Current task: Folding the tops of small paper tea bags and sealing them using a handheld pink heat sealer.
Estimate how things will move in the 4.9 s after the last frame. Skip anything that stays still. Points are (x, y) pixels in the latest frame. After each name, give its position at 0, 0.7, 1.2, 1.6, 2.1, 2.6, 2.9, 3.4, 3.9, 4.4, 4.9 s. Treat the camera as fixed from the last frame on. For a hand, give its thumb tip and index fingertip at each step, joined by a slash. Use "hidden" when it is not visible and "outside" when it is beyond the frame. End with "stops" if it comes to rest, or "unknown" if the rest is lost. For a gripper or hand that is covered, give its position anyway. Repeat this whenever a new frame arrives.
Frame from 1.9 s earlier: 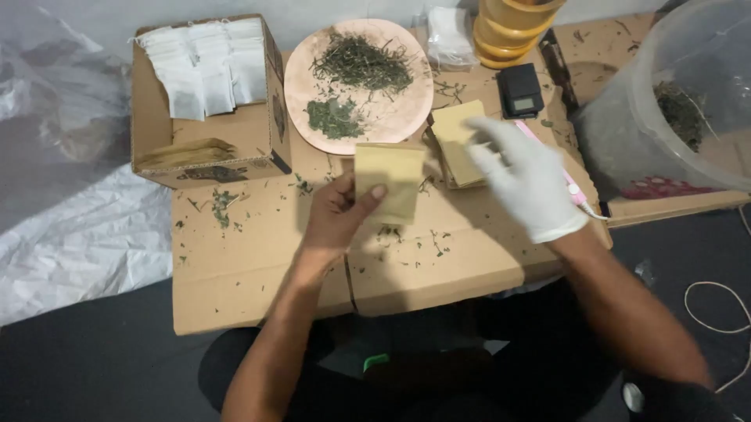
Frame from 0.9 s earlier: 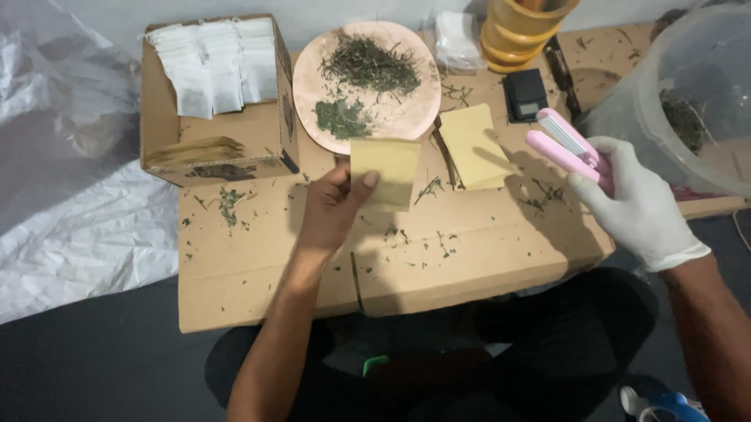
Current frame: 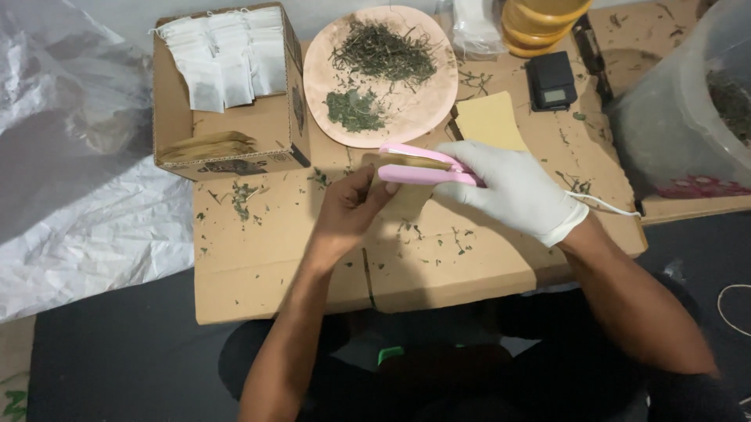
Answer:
brown paper pouch: (408, 188) (414, 187) (410, 171) (407, 189) (404, 194) (403, 195) (404, 195) (410, 195) (410, 195) (396, 191) (394, 185)
pink handheld heat sealer: (437, 169) (436, 164) (434, 173) (425, 185) (421, 184) (420, 184) (421, 185) (424, 198) (423, 201) (416, 199) (418, 194)
left hand: (403, 175)/(404, 187) (405, 173)/(413, 174) (413, 203)/(388, 134) (401, 196)/(402, 159) (406, 197)/(407, 168) (406, 202)/(405, 171) (407, 199)/(406, 174) (393, 186)/(402, 179) (392, 185)/(403, 182) (384, 177)/(399, 184) (364, 168)/(395, 160)
right hand: (434, 190)/(429, 151) (439, 183)/(432, 155) (441, 186)/(429, 155) (426, 197)/(423, 179) (426, 202)/(424, 177) (428, 203)/(428, 180) (421, 202)/(425, 183) (418, 211)/(417, 184) (422, 215)/(420, 188) (418, 208)/(398, 174) (425, 204)/(401, 167)

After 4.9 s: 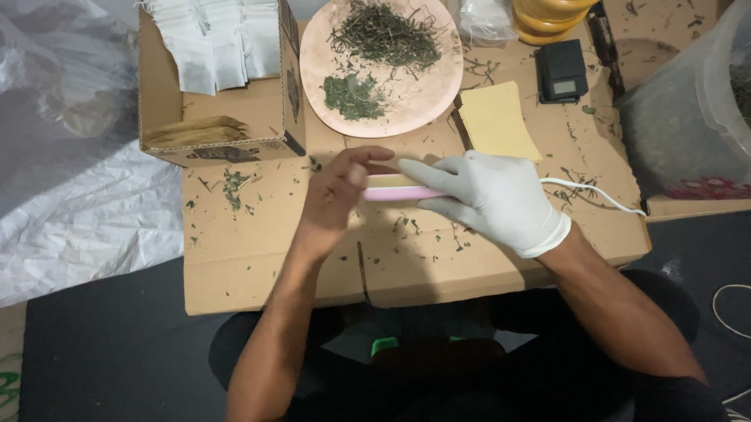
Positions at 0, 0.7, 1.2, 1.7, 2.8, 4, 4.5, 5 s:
brown paper pouch: (392, 181) (400, 174) (405, 186) (403, 189) (402, 191) (401, 174) (400, 174) (409, 195)
pink handheld heat sealer: (417, 192) (425, 186) (427, 185) (425, 183) (419, 180) (417, 188) (417, 189) (436, 175)
left hand: (360, 163)/(394, 154) (407, 194)/(400, 155) (399, 196)/(397, 170) (404, 199)/(398, 166) (400, 190)/(395, 165) (397, 185)/(394, 171) (386, 178)/(394, 165) (387, 180)/(406, 171)
right hand: (423, 201)/(400, 161) (432, 195)/(412, 158) (433, 201)/(426, 137) (423, 195)/(424, 173) (426, 196)/(419, 167) (414, 199)/(420, 180) (418, 201)/(421, 179) (441, 192)/(435, 160)

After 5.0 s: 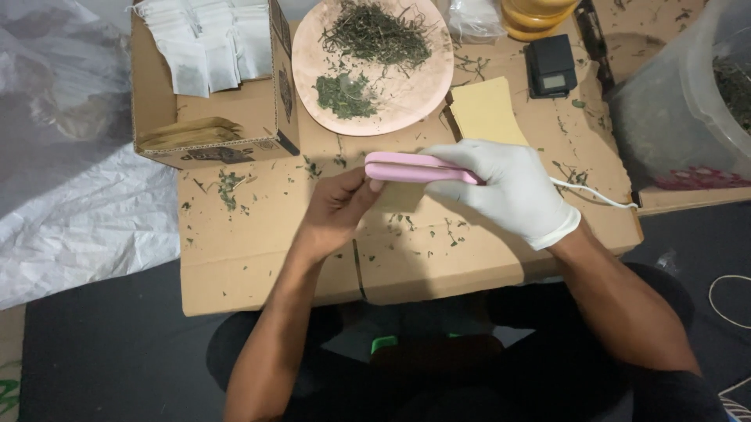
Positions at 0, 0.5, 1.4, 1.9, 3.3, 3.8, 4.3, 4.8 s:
brown paper pouch: (401, 191) (394, 189) (371, 158) (371, 157) (381, 144) (392, 170) (260, 181) (198, 99)
pink handheld heat sealer: (427, 170) (447, 167) (577, 146) (570, 147) (581, 161) stops
left hand: (379, 177)/(399, 167) (375, 167)/(401, 181) (346, 148)/(342, 184) (346, 148)/(369, 161) (330, 149)/(334, 133) (381, 189)/(388, 171) (280, 164)/(289, 157) (170, 89)/(176, 77)
right hand: (433, 187)/(427, 156) (451, 193)/(443, 139) (566, 163)/(590, 159) (559, 168)/(585, 138) (426, 155)/(429, 145) (396, 175)/(413, 174) (416, 199)/(415, 160) (402, 209)/(403, 169)

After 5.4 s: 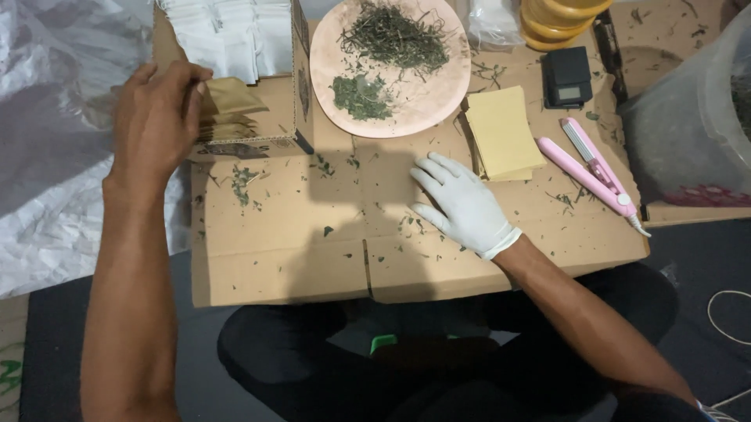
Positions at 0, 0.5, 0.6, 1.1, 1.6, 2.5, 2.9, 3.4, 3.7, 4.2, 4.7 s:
brown paper pouch: (225, 98) (224, 108) (225, 111) (228, 115) hidden hidden hidden hidden hidden hidden hidden
left hand: (194, 84)/(203, 76) (198, 107)/(204, 98) (199, 108)/(205, 103) (199, 95)/(217, 107) (238, 99)/(217, 136) (388, 225)/(390, 203) (391, 220)/(390, 192) (393, 218)/(390, 194) (392, 215)/(389, 193) (388, 214)/(388, 192) (379, 211)/(382, 197)
right hand: (412, 208)/(413, 172) (412, 208)/(413, 170) (412, 207)/(413, 170) (413, 207)/(413, 171) (413, 208)/(411, 172) (417, 197)/(413, 171) stops

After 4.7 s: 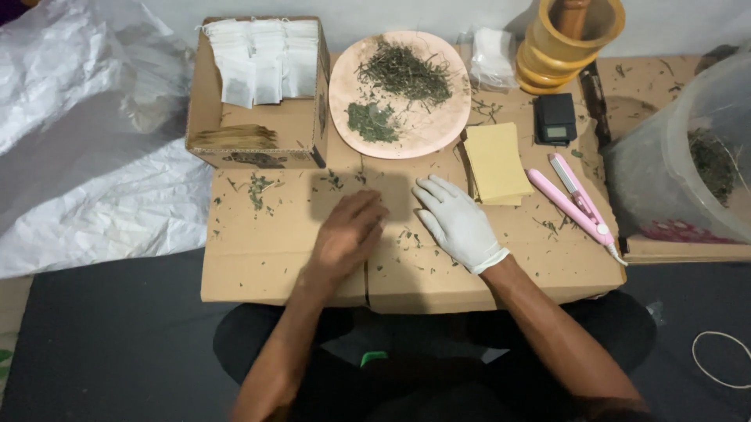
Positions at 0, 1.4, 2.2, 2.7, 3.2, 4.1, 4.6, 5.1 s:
white tea bag with string: (237, 88) hidden (259, 83) (382, 176) (407, 195) (415, 216) (383, 203) (388, 199)
left hand: (381, 224)/(385, 212) (250, 94)/(233, 87) (270, 82)/(268, 84) (386, 199)/(383, 195) (415, 216)/(404, 210) (406, 218)/(392, 179) (371, 203)/(356, 168) (375, 199)/(370, 168)
right hand: (420, 213)/(414, 190) (419, 210)/(415, 187) (419, 212)/(414, 190) (430, 202)/(418, 191) (408, 201)/(399, 191) (420, 201)/(414, 188) (536, 181)/(556, 148) (554, 207)/(582, 200)

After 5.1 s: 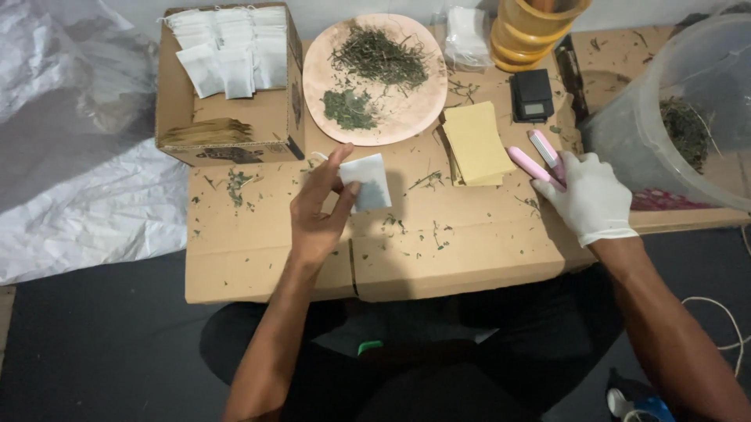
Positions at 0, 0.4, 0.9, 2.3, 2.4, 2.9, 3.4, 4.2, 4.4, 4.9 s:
pink handheld heat sealer: (547, 168) (570, 157) (498, 191) (429, 193) (428, 194) (421, 198) (420, 198) (413, 198) stops
white tea bag with string: (366, 183) (370, 183) (405, 193) (408, 211) (408, 211) (402, 190) (407, 194) (415, 200) (409, 200) (398, 199)
left hand: (353, 184)/(345, 152) (359, 186)/(352, 150) (390, 193)/(386, 159) (398, 204)/(402, 167) (398, 205)/(400, 167) (397, 209)/(397, 172) (397, 202)/(409, 194) (392, 201)/(417, 200) (393, 203)/(410, 203) (393, 212)/(387, 172)
right hand: (535, 182)/(562, 173) (569, 179)/(582, 150) (505, 212)/(489, 176) (433, 205)/(426, 180) (432, 205)/(424, 181) (428, 205)/(421, 180) (428, 200)/(417, 175) stops

